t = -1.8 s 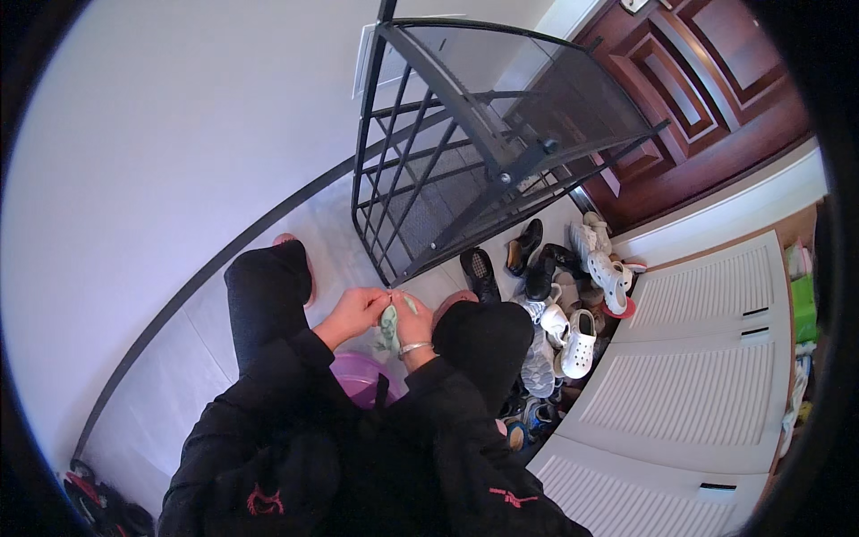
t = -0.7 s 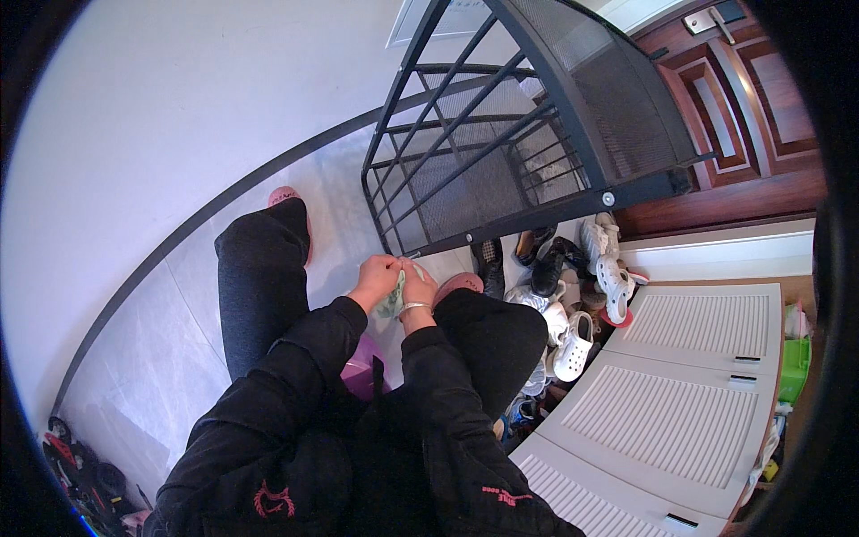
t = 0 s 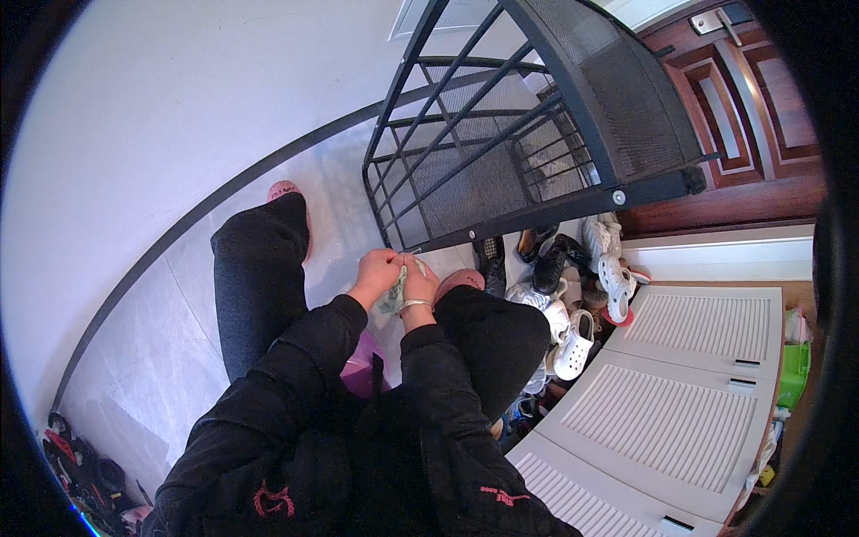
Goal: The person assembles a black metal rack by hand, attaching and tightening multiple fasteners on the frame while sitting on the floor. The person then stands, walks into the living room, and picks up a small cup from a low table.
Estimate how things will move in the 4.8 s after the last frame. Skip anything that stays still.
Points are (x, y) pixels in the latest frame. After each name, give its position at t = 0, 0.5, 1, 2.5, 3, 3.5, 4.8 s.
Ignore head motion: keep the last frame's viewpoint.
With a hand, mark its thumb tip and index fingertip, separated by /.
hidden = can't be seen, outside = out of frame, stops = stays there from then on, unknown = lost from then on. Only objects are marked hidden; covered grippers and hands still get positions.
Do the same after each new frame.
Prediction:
light green cloth: (395, 290) (398, 288) (400, 286) (400, 282) (402, 280) (385, 314) (401, 308)
small silver hex key: (409, 252) (410, 254) (411, 252) (411, 253) (410, 255) (386, 273) hidden
left hand: (400, 257)/(395, 263) (398, 260)/(396, 262) (400, 259)/(396, 262) (400, 263)/(400, 260) (398, 263)/(397, 262) (383, 279)/(374, 282) (391, 275)/(388, 281)
right hand: (407, 254)/(402, 254) (407, 255)/(404, 255) (409, 253)/(405, 254) (407, 252)/(402, 256) (407, 254)/(403, 255) (383, 278)/(382, 276) (402, 278)/(396, 284)

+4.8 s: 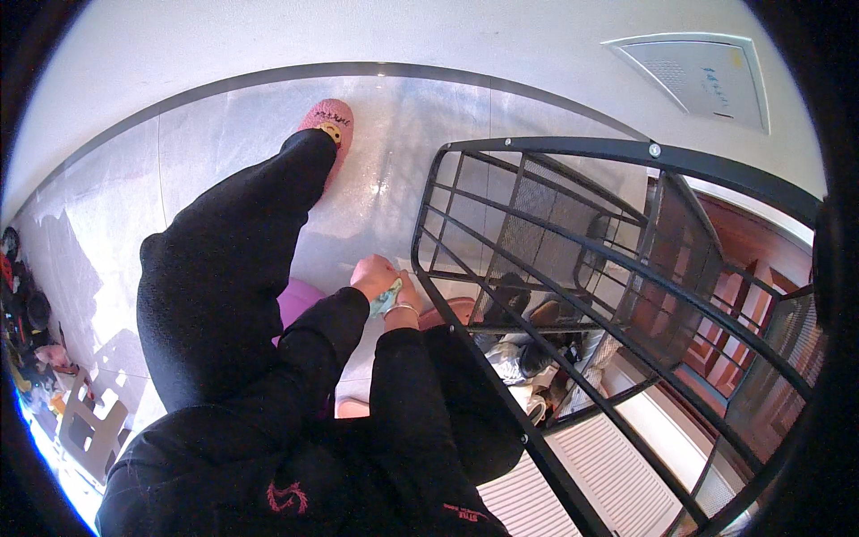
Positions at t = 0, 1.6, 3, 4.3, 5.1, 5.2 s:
right hand: (405, 269)/(395, 270) (406, 266)/(402, 275) (404, 267)/(415, 269) (403, 266)/(412, 268) stops

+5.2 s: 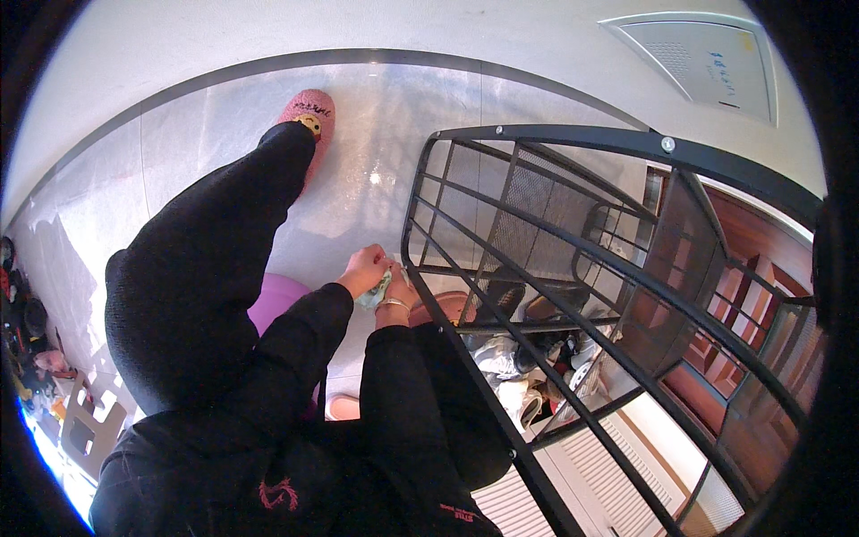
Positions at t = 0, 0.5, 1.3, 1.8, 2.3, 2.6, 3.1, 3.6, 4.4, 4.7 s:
black metal mesh rack: (608, 291) (608, 291) (608, 291) (608, 291) (667, 260) (698, 286) (686, 341) (708, 439) hidden hidden
light green cloth: (376, 290) (373, 294) (472, 328) outside outside outside outside outside outside outside
small silver hex key: (391, 258) (415, 263) (545, 294) hidden hidden hidden hidden hidden hidden hidden
left hand: (390, 261)/(381, 261) (383, 282)/(377, 281) (497, 316)/(521, 287) unknown
right hand: (394, 260)/(400, 261) (392, 262)/(404, 263) (537, 284)/(527, 270) unknown

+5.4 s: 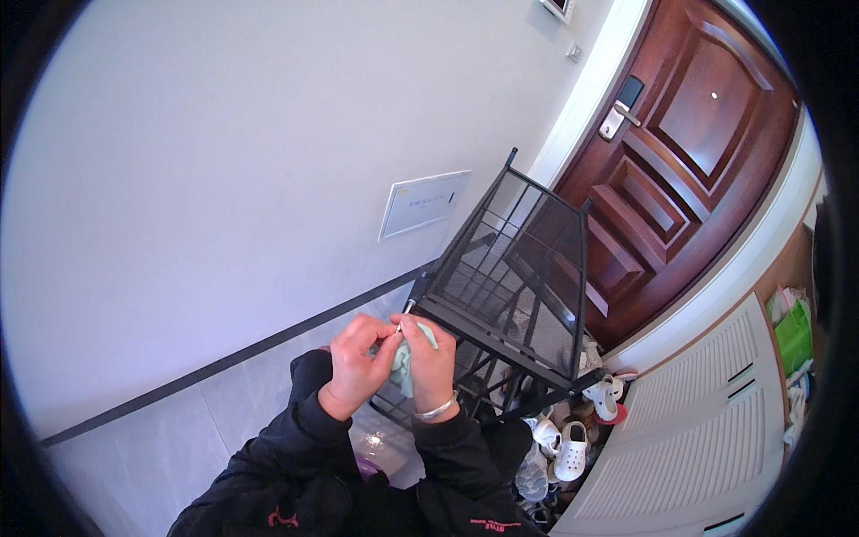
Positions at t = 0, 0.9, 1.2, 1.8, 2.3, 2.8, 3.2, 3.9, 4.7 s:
light green cloth: (404, 360) (390, 353) (387, 351) (386, 353) (382, 350) (387, 350) (389, 353) (385, 351) (371, 400)
small silver hex key: (405, 311) (388, 316) (393, 307) (392, 307) (391, 305) (390, 307) (391, 308) (402, 303) (375, 355)
left hand: (398, 334)/(391, 333) (383, 329)/(378, 327) (381, 324)/(380, 326) (380, 324)/(376, 328) (374, 320)/(376, 326) (381, 321)/(379, 325) (382, 323)/(381, 323) (380, 319)/(379, 318) (364, 375)/(363, 374)
right hand: (405, 320)/(394, 319) (394, 315)/(385, 316) (395, 313)/(385, 314) (393, 312)/(383, 312) (392, 311)/(383, 309) (395, 308)/(383, 310) (390, 311)/(381, 309) (394, 308)/(380, 304) (372, 366)/(363, 365)

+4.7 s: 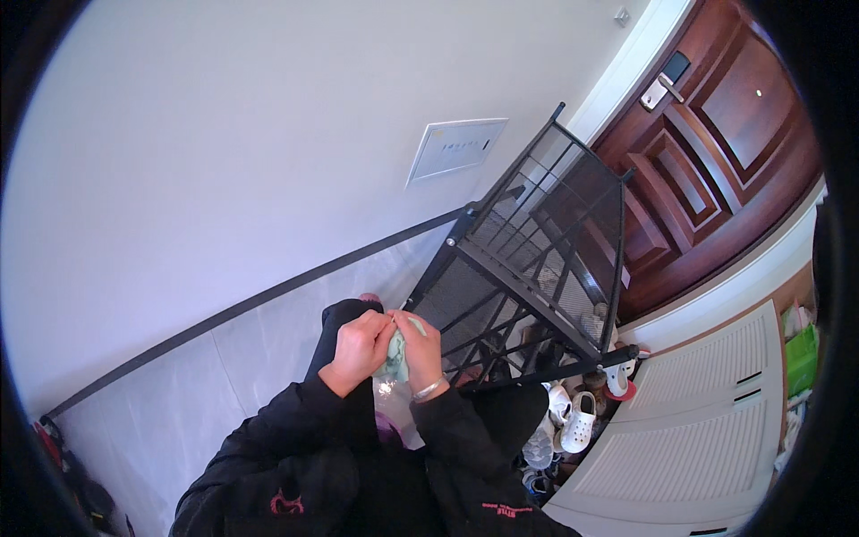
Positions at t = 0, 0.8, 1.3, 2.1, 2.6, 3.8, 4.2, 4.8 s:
light green cloth: (396, 354) (402, 347) (401, 346) (400, 343) (399, 338) (394, 346) (402, 344) (399, 382)
small silver hex key: (404, 305) (404, 306) (405, 307) (405, 306) (404, 304) (407, 306) (406, 309) (401, 327)
left hand: (391, 326)/(390, 325) (396, 323)/(395, 321) (398, 323)/(397, 321) (396, 321)/(393, 323) (396, 323)/(393, 318) (392, 328)/(396, 315) (398, 325)/(397, 322) (395, 355)/(393, 356)
right hand: (400, 317)/(390, 315) (403, 312)/(396, 311) (403, 312)/(398, 311) (398, 309)/(398, 313) (399, 306)/(394, 312) (401, 308)/(395, 310) (403, 311)/(401, 315) (398, 347)/(392, 347)

